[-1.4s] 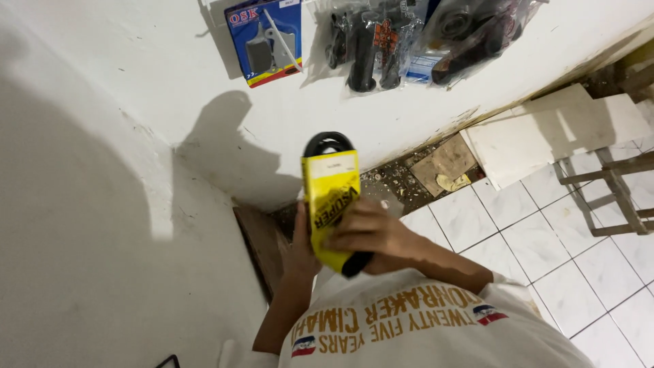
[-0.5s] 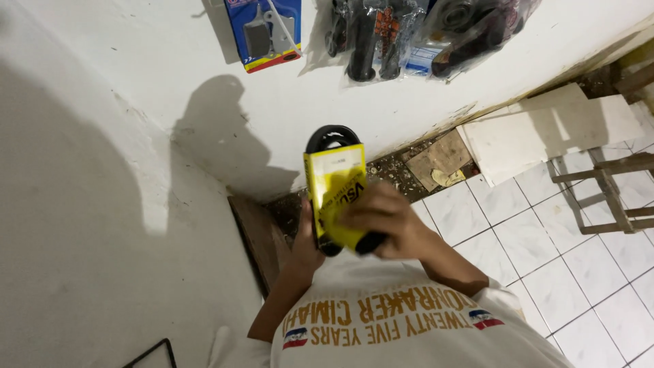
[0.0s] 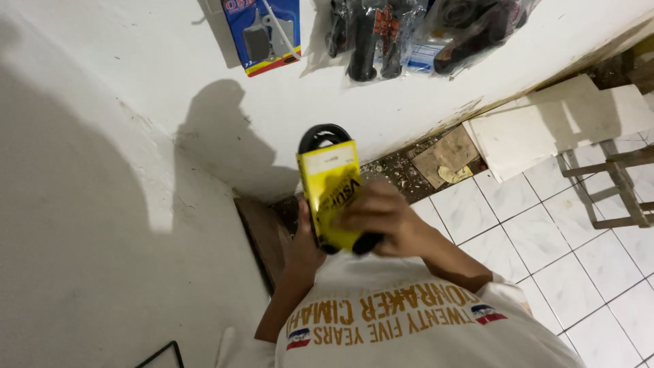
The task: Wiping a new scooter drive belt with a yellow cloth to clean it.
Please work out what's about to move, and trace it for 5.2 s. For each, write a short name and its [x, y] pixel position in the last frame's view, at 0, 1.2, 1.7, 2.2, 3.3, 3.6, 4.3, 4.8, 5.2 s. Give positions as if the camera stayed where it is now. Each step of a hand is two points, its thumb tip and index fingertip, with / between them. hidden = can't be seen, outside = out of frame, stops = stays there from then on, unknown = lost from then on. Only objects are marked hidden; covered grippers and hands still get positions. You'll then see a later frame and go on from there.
black drive belt in yellow sleeve: [332, 188] [335, 195] [339, 196] [342, 196] [339, 194] [344, 196] [348, 197] [350, 201] [346, 194]
yellow cloth with black trim: [350, 227] [367, 183] [380, 178] [385, 171] [361, 223] [367, 184] [359, 202] [368, 181] [340, 243]
left hand: [300, 200]/[331, 186] [302, 205]/[331, 195] [301, 204]/[334, 192] [304, 202]/[340, 195] [304, 206]/[330, 198] [310, 206]/[336, 198] [313, 206]/[339, 196] [317, 209]/[339, 200] [311, 202]/[342, 199]
right hand: [360, 238]/[347, 220] [371, 204]/[362, 177] [380, 191]/[372, 169] [386, 194]/[379, 164] [363, 233]/[351, 214] [366, 203]/[364, 177] [360, 220]/[355, 194] [370, 201]/[367, 169] [354, 257]/[335, 237]

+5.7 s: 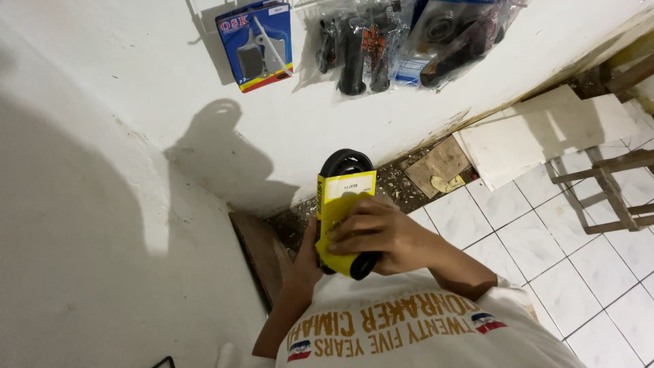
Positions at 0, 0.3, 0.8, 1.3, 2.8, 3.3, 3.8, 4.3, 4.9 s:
yellow cloth with black trim: [345, 255] [370, 186] [376, 191] [388, 185] [378, 183] [386, 183] [370, 186] [387, 185] [376, 179]
right hand: [351, 258]/[337, 244] [371, 210]/[370, 173] [375, 210]/[377, 175] [387, 197]/[390, 165] [374, 200]/[378, 167] [382, 201]/[387, 167] [369, 210]/[371, 170] [383, 198]/[390, 167] [372, 197]/[378, 161]

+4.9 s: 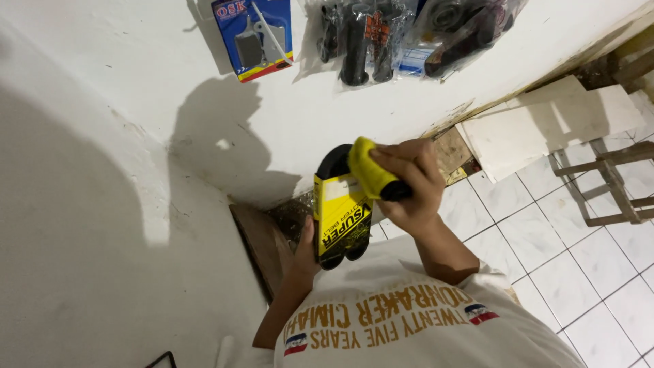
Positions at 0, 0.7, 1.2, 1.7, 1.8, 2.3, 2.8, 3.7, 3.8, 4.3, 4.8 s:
black drive belt in yellow sleeve: [342, 206] [337, 200] [346, 199] [342, 200] [346, 203] [338, 199] [343, 192] [340, 193] [344, 199] [334, 190] [328, 189]
yellow cloth with black trim: [374, 172] [333, 237] [352, 197] [380, 182] [371, 186] [361, 193] [329, 241] [337, 227] [348, 200] [331, 251] [338, 255]
left hand: [308, 216]/[335, 208] [302, 212]/[330, 207] [311, 217]/[333, 205] [308, 217]/[334, 206] [314, 220]/[338, 209] [303, 214]/[329, 203] [313, 213]/[332, 206] [304, 209]/[328, 202] [311, 212]/[333, 205] [298, 207]/[325, 199] [294, 208]/[320, 197]
right hand: [370, 189]/[376, 153] [340, 251]/[323, 229] [353, 212]/[349, 186] [375, 200]/[380, 168] [367, 210]/[372, 173] [359, 211]/[360, 176] [333, 247]/[322, 224] [339, 241]/[329, 219] [346, 224]/[342, 191] [336, 258]/[324, 245] [343, 267]/[332, 246]

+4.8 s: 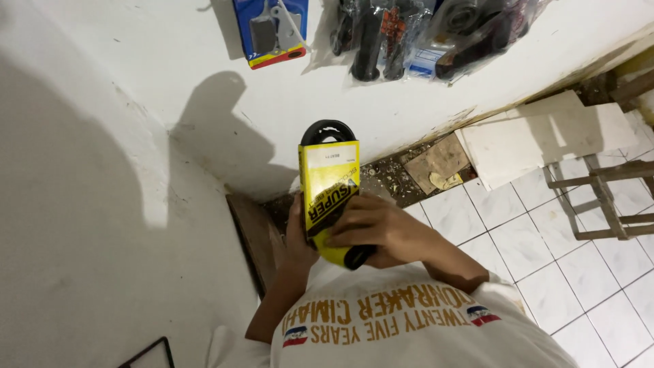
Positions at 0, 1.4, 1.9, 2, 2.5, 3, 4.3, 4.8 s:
black drive belt in yellow sleeve: [330, 183] [340, 196] [343, 193] [348, 194] [345, 186] [338, 186] [346, 196] [346, 197]
yellow cloth with black trim: [340, 248] [369, 180] [345, 215] [359, 185] [340, 231] [335, 260] [339, 230] [344, 217]
left hand: [295, 200]/[321, 190] [307, 205]/[328, 200] [305, 203]/[333, 200] [314, 204]/[338, 202] [308, 199]/[337, 195] [303, 199]/[339, 192] [311, 211]/[333, 205] [310, 213]/[332, 209]
right hand: [345, 260]/[334, 238] [370, 198]/[365, 172] [345, 237]/[337, 216] [357, 207]/[353, 177] [346, 245]/[334, 226] [348, 263]/[326, 251] [345, 240]/[335, 212] [347, 229]/[348, 201]

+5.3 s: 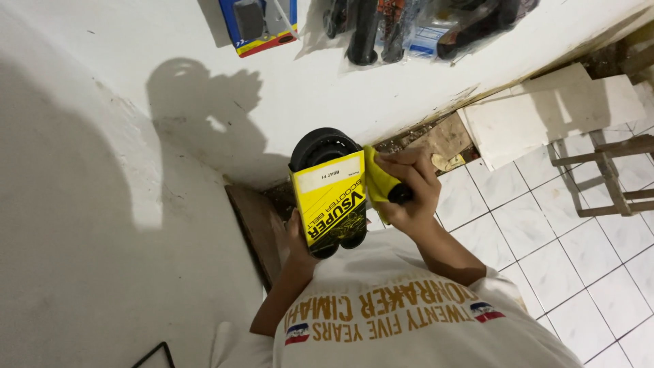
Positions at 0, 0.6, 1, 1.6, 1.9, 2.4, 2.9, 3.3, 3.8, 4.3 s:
black drive belt in yellow sleeve: [329, 193] [344, 195] [336, 187] [327, 178] [332, 181] [322, 180] [350, 206] [367, 231] [368, 230] [344, 204]
yellow cloth with black trim: [383, 182] [390, 178] [349, 225] [340, 247] [358, 197] [344, 245] [403, 192] [416, 174] [407, 166] [402, 198]
left hand: [293, 208]/[324, 191] [319, 217]/[347, 198] [329, 204]/[314, 172] [319, 196]/[319, 172] [324, 195]/[316, 169] [311, 191]/[309, 174] [338, 222]/[327, 176] [348, 241]/[350, 196] [346, 238]/[349, 198] [328, 213]/[322, 183]
right hand: [380, 192]/[386, 159] [391, 189]/[391, 158] [359, 250]/[343, 220] [340, 252]/[332, 231] [352, 213]/[356, 194] [333, 244]/[332, 242] [390, 206]/[399, 179] [420, 186]/[410, 160] [412, 173]/[392, 157] [402, 216]/[403, 183]

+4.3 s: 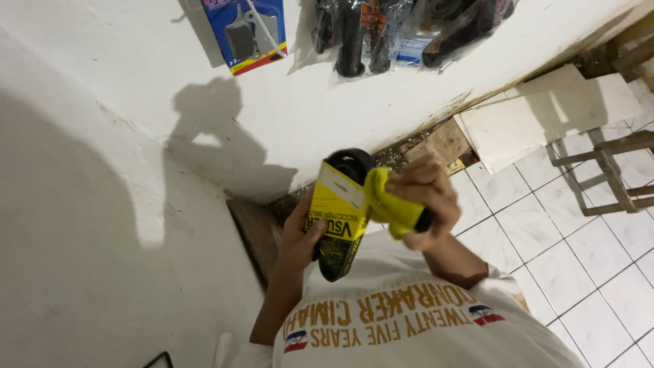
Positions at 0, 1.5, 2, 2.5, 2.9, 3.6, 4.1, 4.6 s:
black drive belt in yellow sleeve: [341, 211] [328, 195] [362, 223] [368, 228] [313, 188] [341, 207] [345, 213] [354, 226]
yellow cloth with black trim: [394, 203] [367, 222] [401, 168] [378, 160] [386, 190] [368, 193] [368, 204] [393, 170]
left hand: [325, 221]/[320, 191] [313, 210]/[306, 186] [342, 231]/[337, 198] [340, 231]/[339, 198] [302, 207]/[296, 185] [323, 210]/[331, 189] [327, 214]/[333, 191] [333, 226]/[341, 204]
right hand: [394, 221]/[395, 189] [367, 240]/[372, 208] [394, 172]/[392, 153] [378, 165]/[362, 145] [390, 192]/[378, 167] [359, 216]/[360, 185] [355, 221]/[360, 193] [388, 168]/[386, 159]

